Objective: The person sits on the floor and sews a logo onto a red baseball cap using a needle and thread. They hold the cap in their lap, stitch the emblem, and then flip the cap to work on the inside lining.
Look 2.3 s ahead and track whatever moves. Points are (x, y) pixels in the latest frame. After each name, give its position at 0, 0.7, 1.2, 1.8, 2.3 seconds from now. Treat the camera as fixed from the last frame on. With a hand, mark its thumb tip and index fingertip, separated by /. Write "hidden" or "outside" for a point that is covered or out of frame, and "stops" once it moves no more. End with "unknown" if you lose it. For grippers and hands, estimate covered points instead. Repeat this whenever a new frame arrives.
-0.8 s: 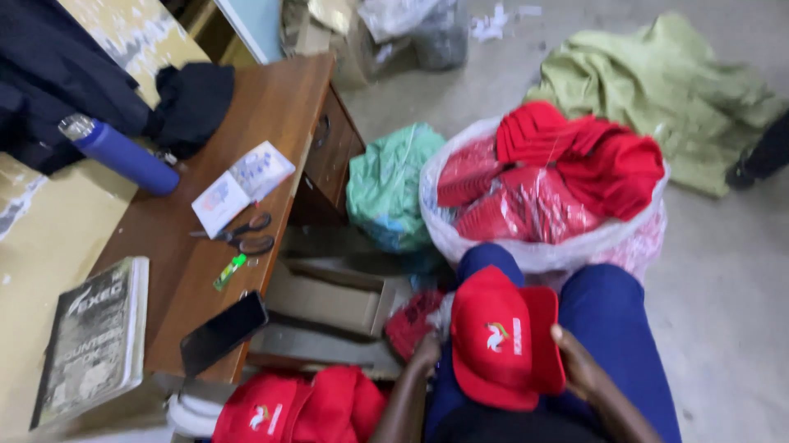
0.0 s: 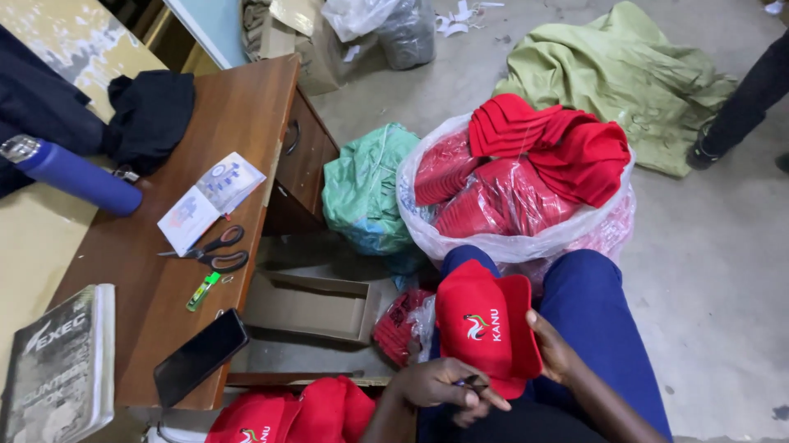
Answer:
red baseball cap with KANU logo: (486, 327) (484, 331) (482, 329) (487, 330) (462, 334)
small dark thread snips: (470, 384) (427, 316) (459, 338) (467, 370) (390, 305)
left hand: (476, 404)/(506, 404) (451, 317)/(451, 307) (466, 341)/(462, 308) (472, 389)/(494, 384) (401, 306)/(412, 290)
right hand: (528, 313)/(501, 302) (518, 314)/(495, 307) (516, 323)/(497, 309) (534, 314)/(504, 309) (527, 373)/(501, 329)

